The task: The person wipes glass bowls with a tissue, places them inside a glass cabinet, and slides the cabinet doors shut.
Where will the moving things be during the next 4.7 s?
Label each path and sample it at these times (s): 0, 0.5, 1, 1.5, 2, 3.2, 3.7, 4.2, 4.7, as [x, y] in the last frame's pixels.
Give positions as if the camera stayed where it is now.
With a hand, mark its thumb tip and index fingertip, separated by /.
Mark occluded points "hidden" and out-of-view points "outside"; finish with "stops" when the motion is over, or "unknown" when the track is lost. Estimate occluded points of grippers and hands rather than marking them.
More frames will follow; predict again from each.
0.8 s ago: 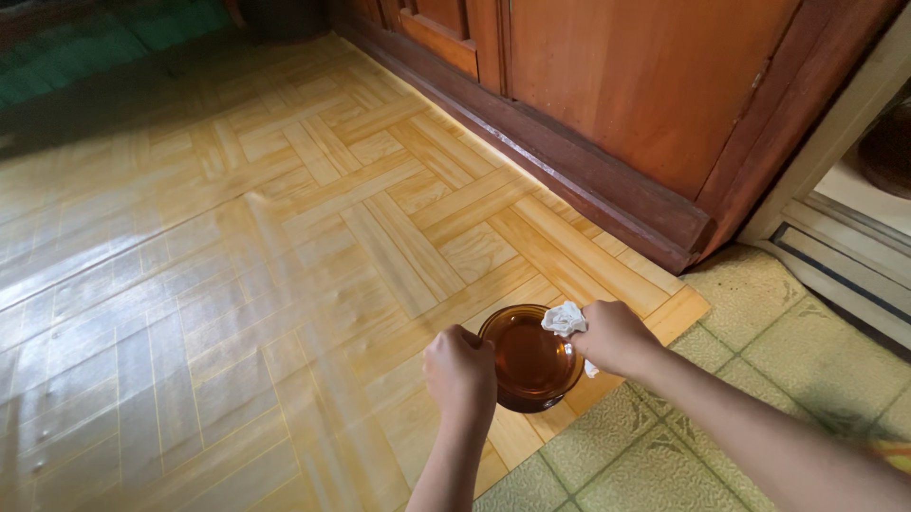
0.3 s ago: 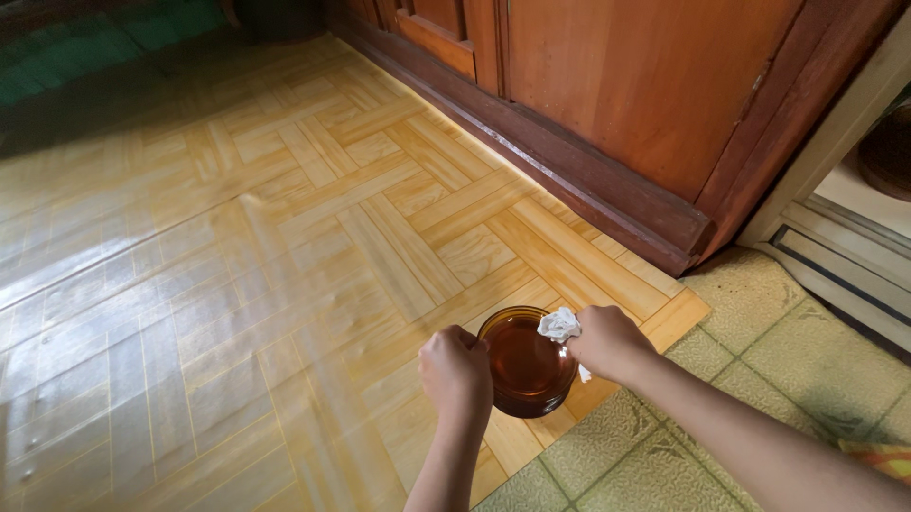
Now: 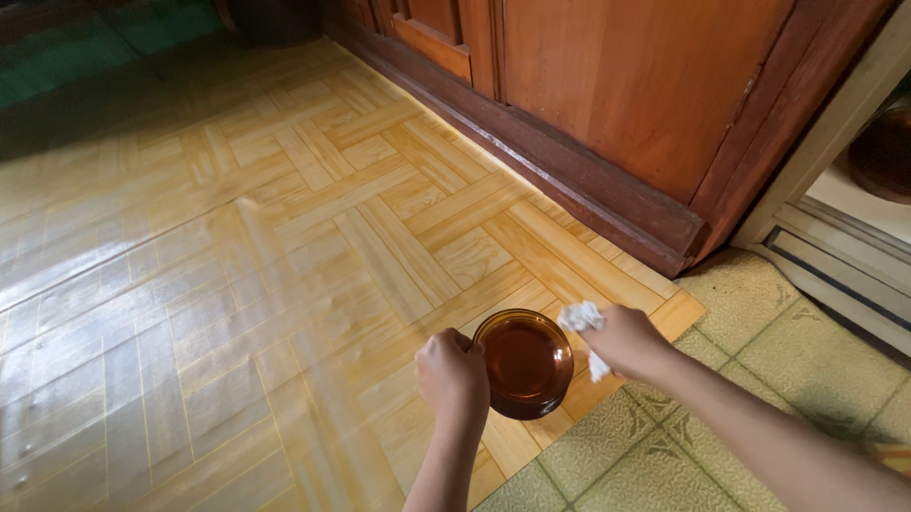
stack of amber glass bowls: [522, 364] [522, 364] [533, 351] [731, 195] outside outside outside outside outside
crumpled white tissue: [582, 323] [621, 417] stops
left hand: [480, 345]/[468, 352] [489, 342]/[450, 346] [512, 339]/[492, 339] [686, 184]/[652, 180] outside outside outside outside outside
right hand: [584, 335]/[596, 352] [569, 340]/[571, 359] [563, 322]/[552, 325] [789, 157]/[763, 176] outside outside outside outside outside

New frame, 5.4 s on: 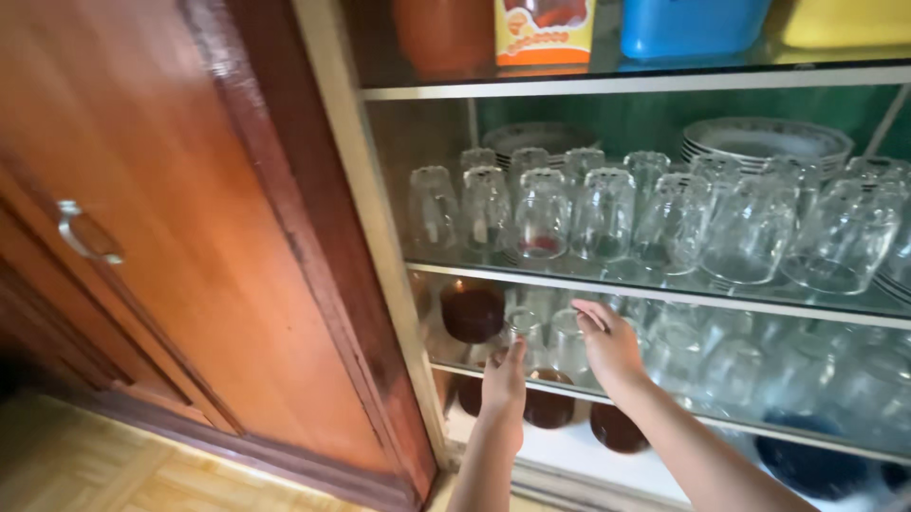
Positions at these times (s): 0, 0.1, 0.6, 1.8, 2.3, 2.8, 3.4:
left hand: [518, 340]/[514, 350] [527, 340]/[527, 353] [555, 373]/[559, 380] outside [861, 426]/[815, 394] [870, 409]/[793, 387] [791, 369]/[759, 359]
right hand: [582, 319]/[577, 306] [599, 325]/[593, 313] [774, 402]/[750, 392] unknown

